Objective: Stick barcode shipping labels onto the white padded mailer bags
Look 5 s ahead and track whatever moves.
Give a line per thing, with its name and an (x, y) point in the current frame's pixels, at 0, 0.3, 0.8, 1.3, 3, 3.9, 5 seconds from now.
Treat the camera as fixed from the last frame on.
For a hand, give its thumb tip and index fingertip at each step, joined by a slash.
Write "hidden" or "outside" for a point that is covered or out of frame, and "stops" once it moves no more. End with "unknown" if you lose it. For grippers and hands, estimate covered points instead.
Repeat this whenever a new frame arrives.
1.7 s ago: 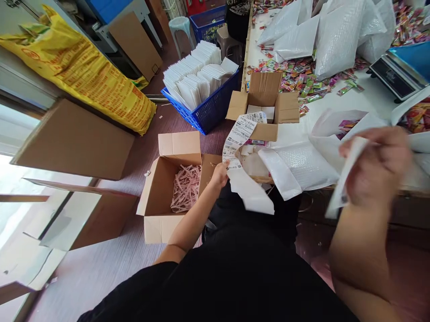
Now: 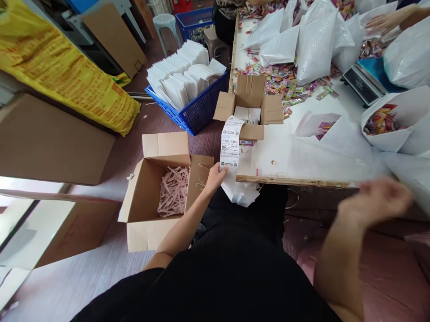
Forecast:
long strip of barcode labels: (230, 148) (227, 148) (223, 143) (223, 143) (223, 143) (222, 135) (229, 146)
white padded mailer: (333, 141) (332, 140) (315, 142) (297, 168) (286, 183) (280, 167) (277, 165)
barcode shipping label: (229, 153) (226, 153) (222, 152) (222, 152) (222, 152) (221, 138) (227, 157)
thin adhesive liner strip: hidden hidden hidden hidden (322, 208) (264, 205) hidden
left hand: (229, 167)/(229, 164) (225, 172)/(219, 162) (243, 171)/(241, 164) (262, 166)/(258, 168) (254, 192)/(271, 190) (230, 151)/(229, 148) (226, 166)/(227, 165)

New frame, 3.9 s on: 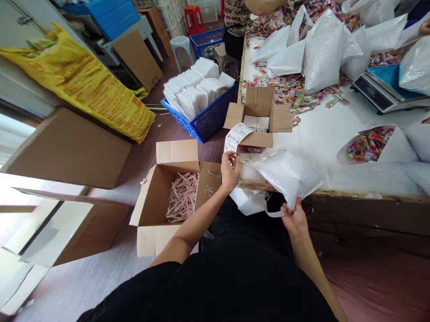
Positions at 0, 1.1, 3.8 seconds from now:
long strip of barcode labels: (233, 143) (240, 153) (240, 155)
white padded mailer: (378, 149) (378, 149) (350, 139)
barcode shipping label: (232, 146) (238, 164) hidden
left hand: (240, 158)/(239, 155) (237, 172)/(237, 172) (231, 173)/(222, 163)
right hand: (297, 196)/(291, 204) (245, 166)/(251, 157) (339, 159)/(333, 157)

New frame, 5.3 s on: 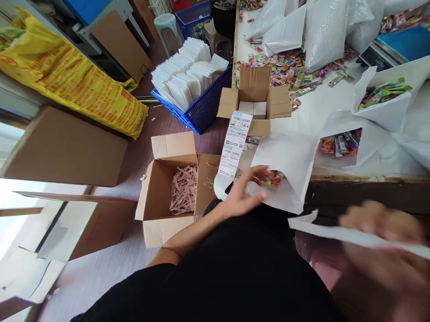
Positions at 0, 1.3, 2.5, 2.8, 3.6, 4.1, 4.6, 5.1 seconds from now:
long strip of barcode labels: (232, 150) (232, 150) (246, 155) (236, 151) (234, 150) (232, 147) (234, 149) (236, 147)
white padded mailer: (284, 170) (285, 168) (272, 162) (272, 162) (274, 163) hidden hidden hidden
white padded mailer: (346, 141) (346, 141) (346, 141) (346, 141) (346, 141) (346, 141) (346, 141) (317, 151)
barcode shipping label: (228, 163) (228, 163) (244, 181) (247, 180) (268, 167) hidden hidden hidden
barcode shipping label: hidden hidden hidden hidden (231, 162) (231, 152) (233, 155) (235, 150)
left hand: (267, 192)/(267, 175) (254, 172)/(249, 176) (240, 172)/(247, 178) (235, 156)/(240, 160) (230, 165)/(234, 170) (231, 163)/(234, 164) (230, 166)/(232, 165) (229, 162)/(219, 152)
right hand: (371, 240)/(365, 244) (308, 184)/(307, 190) (250, 183)/(249, 178) (270, 182)/(267, 186) (275, 156)/(290, 148) unknown

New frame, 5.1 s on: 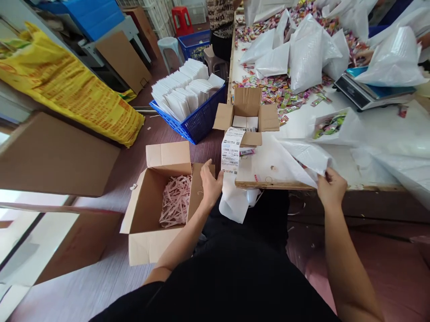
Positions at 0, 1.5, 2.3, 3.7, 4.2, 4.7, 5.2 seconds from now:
white padded mailer: (302, 161) (284, 182) (281, 179) (280, 174) (262, 169) stops
barcode shipping label: (230, 159) (233, 159) (233, 159) (229, 154) (228, 160) (220, 180) (316, 176)
thin adhesive liner strip: hidden (388, 231) (318, 192) (292, 212) (212, 185) (140, 212) hidden
left hand: (224, 170)/(214, 161) (254, 181)/(261, 168) (252, 194)/(262, 193) (244, 169)/(242, 164) (218, 191)/(221, 193) (211, 156)/(227, 162) (222, 162)/(230, 161)
right hand: (319, 174)/(316, 171) (334, 207)/(337, 194) (294, 201)/(285, 200) (295, 200)/(291, 206) (241, 167)/(247, 164) (230, 175)/(228, 166) (348, 172)/(337, 170)

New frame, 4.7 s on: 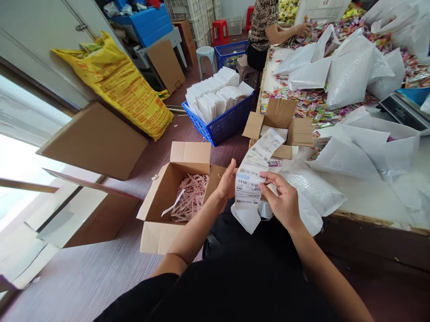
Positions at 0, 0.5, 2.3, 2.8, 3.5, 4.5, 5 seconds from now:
long strip of barcode labels: (254, 165) (248, 162) (265, 164) stops
white padded mailer: (343, 158) (343, 158) (343, 158) (327, 180) (330, 195) (325, 198) (321, 196)
barcode shipping label: (248, 186) (388, 208) hidden hidden hidden hidden hidden
thin adhesive liner strip: hidden hidden hidden hidden hidden (314, 219) (329, 232)
left hand: (242, 160)/(255, 168) (248, 167)/(255, 168) (262, 176)/(260, 177) (281, 191)/(276, 179) (289, 198)/(288, 200) (285, 195)/(283, 203) (278, 194)/(281, 201)
right hand: (261, 183)/(260, 173) outside/(414, 205) (306, 167)/(305, 160) (326, 206)/(322, 205) (305, 221)/(304, 224) (278, 202)/(278, 205) (333, 246)/(334, 253)

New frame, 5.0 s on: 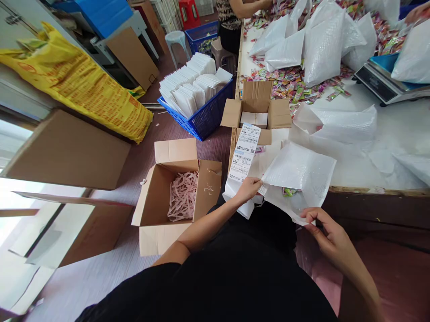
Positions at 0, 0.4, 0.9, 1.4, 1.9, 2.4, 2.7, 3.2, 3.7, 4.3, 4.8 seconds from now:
white padded mailer: (298, 179) (296, 175) (294, 175) (298, 178) (297, 176) (297, 173) (292, 169) (292, 169) (292, 169) (285, 168) hidden
barcode shipping label: (241, 165) (241, 165) (241, 165) (241, 165) (241, 165) (243, 161) (244, 175) (251, 179) (267, 170) (269, 169) hidden
thin adhesive liner strip: (296, 215) (252, 212) (215, 210) (154, 210) hidden hidden hidden hidden hidden hidden hidden
left hand: (262, 183)/(265, 189) (269, 186)/(269, 172) (217, 192)/(221, 191) (250, 184)/(270, 182) (266, 175)/(264, 180) (256, 170)/(247, 156) (240, 170)/(240, 173) (241, 159)/(246, 164) (239, 165)/(243, 171) (243, 166)/(245, 171) (241, 165)/(244, 168)

